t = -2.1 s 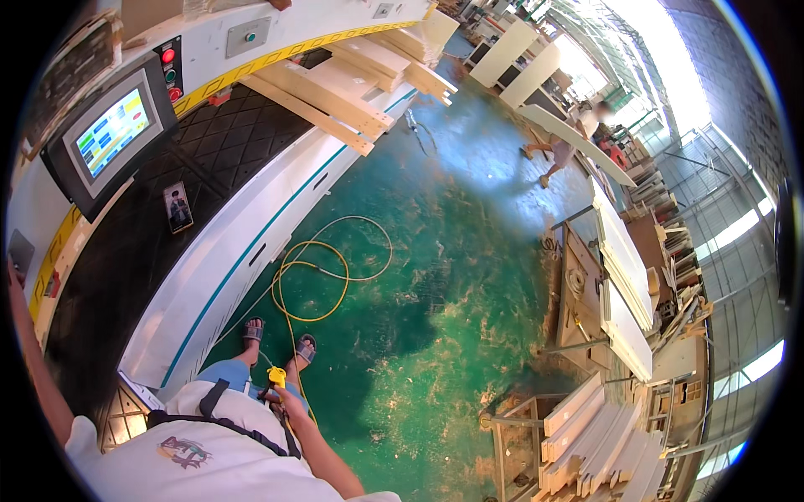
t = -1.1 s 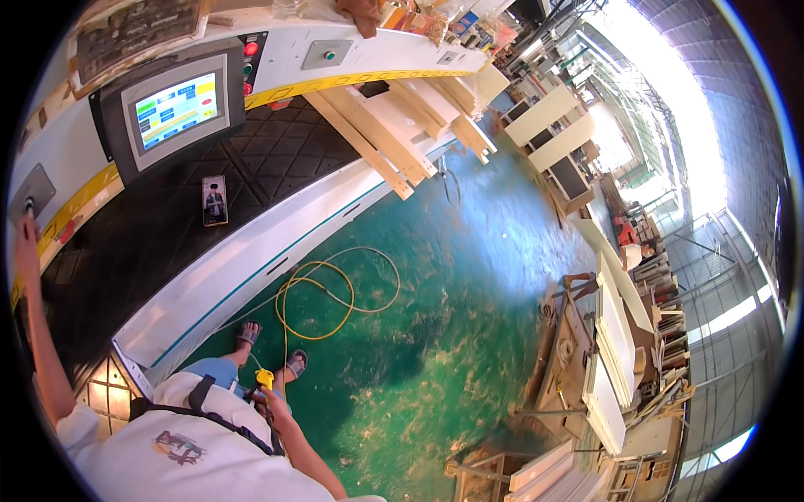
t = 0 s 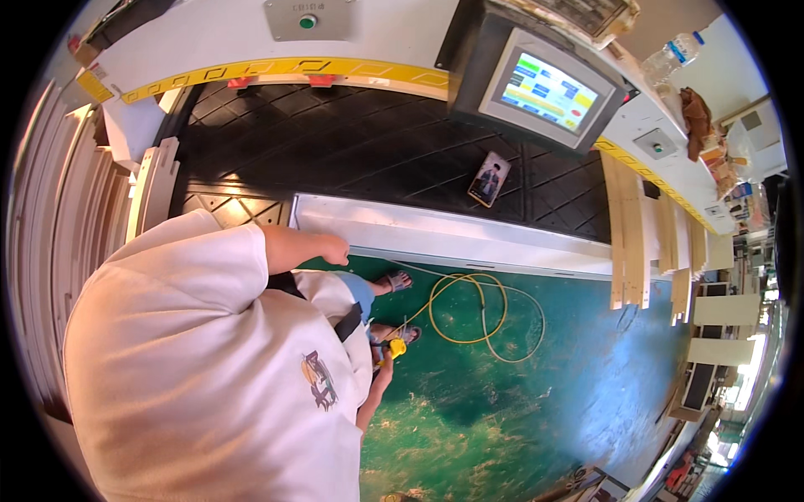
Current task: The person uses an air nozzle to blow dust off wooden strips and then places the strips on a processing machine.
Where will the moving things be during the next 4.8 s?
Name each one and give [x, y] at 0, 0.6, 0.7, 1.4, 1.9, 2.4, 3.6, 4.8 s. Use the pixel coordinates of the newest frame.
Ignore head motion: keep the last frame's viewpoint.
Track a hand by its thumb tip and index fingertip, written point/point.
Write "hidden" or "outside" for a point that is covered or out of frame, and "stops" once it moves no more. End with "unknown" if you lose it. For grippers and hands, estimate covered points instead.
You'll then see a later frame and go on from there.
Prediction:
yellow air blow gun with hose: [394, 349] [397, 353] [396, 354] [388, 350] [399, 377] [399, 373] [434, 382] [396, 417]
left hand: [344, 265]/[340, 260] [417, 206]/[415, 199] [424, 160]/[416, 142] [390, 83]/[395, 91] [410, 227]/[407, 244] [376, 281]/[374, 280] [389, 282]/[393, 282] [384, 171]/[385, 153]
right hand: [391, 350]/[386, 341] [389, 357]/[382, 351] [387, 359]/[379, 354] [378, 355]/[377, 352] [389, 386]/[391, 374] [390, 379]/[391, 380] [424, 390]/[418, 365] [407, 436]/[390, 410]

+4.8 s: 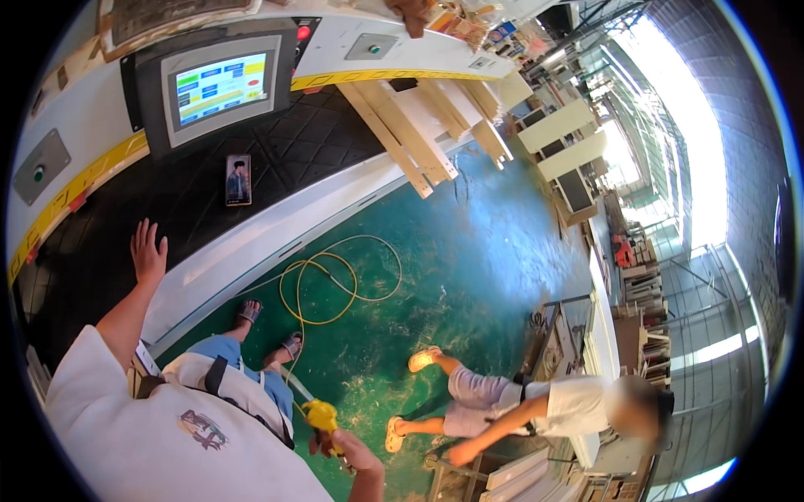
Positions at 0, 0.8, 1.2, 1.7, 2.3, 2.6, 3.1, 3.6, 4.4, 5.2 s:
yellow air blow gun with hose: [322, 418] [329, 405] [344, 402] [353, 395] [343, 401] [342, 398] [331, 406] [338, 402] [323, 400] [321, 391]
right hand: [342, 425]/[315, 417] [332, 425]/[309, 424] [350, 413]/[327, 404] [360, 406]/[334, 399] [349, 411]/[325, 406] [350, 409]/[327, 403] [336, 416]/[316, 412] [353, 409]/[329, 401] [328, 408]/[311, 409] [316, 404]/[310, 397]

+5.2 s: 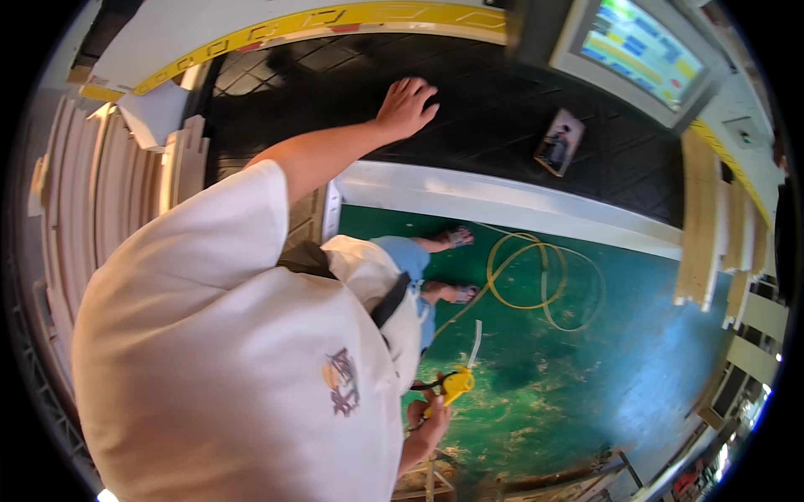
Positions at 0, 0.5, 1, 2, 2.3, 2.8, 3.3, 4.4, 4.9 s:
yellow air blow gun with hose: [455, 384] [453, 387] [476, 353] [401, 248] [495, 157] [327, 299] [292, 342] [339, 286] [307, 339]
drilled wooden strip with white label: hidden hidden [390, 80] [348, 202] [343, 231] [348, 230] hidden [349, 226] [349, 224]
drilled wooden strip with white label: hidden hidden [402, 54] [338, 181] [329, 213] [331, 216] hidden [331, 213] [332, 211]
left hand: [436, 109]/[435, 91] [419, 34]/[407, 19] [416, 81]/[408, 51] [357, 207]/[329, 172] [354, 242]/[329, 210] [283, 321]/[251, 298] unknown
right hand: [441, 392]/[440, 375] [442, 395]/[438, 381] [464, 365]/[457, 347] [416, 258]/[407, 272] [502, 160]/[495, 172] [337, 313]/[349, 310] [299, 352]/[310, 340] [348, 298]/[364, 297] [314, 354]/[327, 342]

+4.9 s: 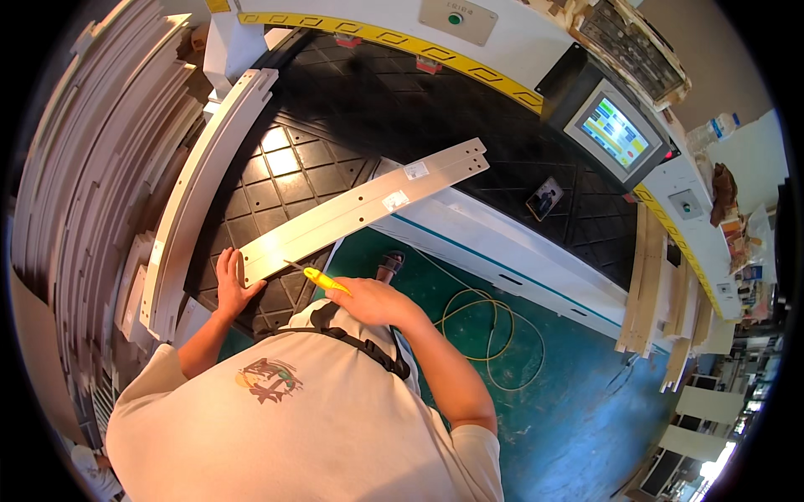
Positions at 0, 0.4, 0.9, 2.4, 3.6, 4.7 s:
yellow air blow gun with hose: [320, 280] [316, 291] [489, 214] [445, 350] [545, 354] [503, 495]
drilled wooden strip with white label: [364, 213] [369, 216] [372, 216] [364, 234] [453, 267] [610, 386]
left hand: [262, 282]/[238, 248] [264, 284]/[242, 252] [267, 283]/[246, 253] [359, 252]/[350, 229] [413, 273]/[424, 248] [600, 401]/[605, 405]
right hand: [328, 291]/[333, 292] [329, 300]/[335, 297] [487, 226]/[489, 236] [425, 354]/[425, 353] [533, 345]/[536, 338] [511, 489]/[506, 483]

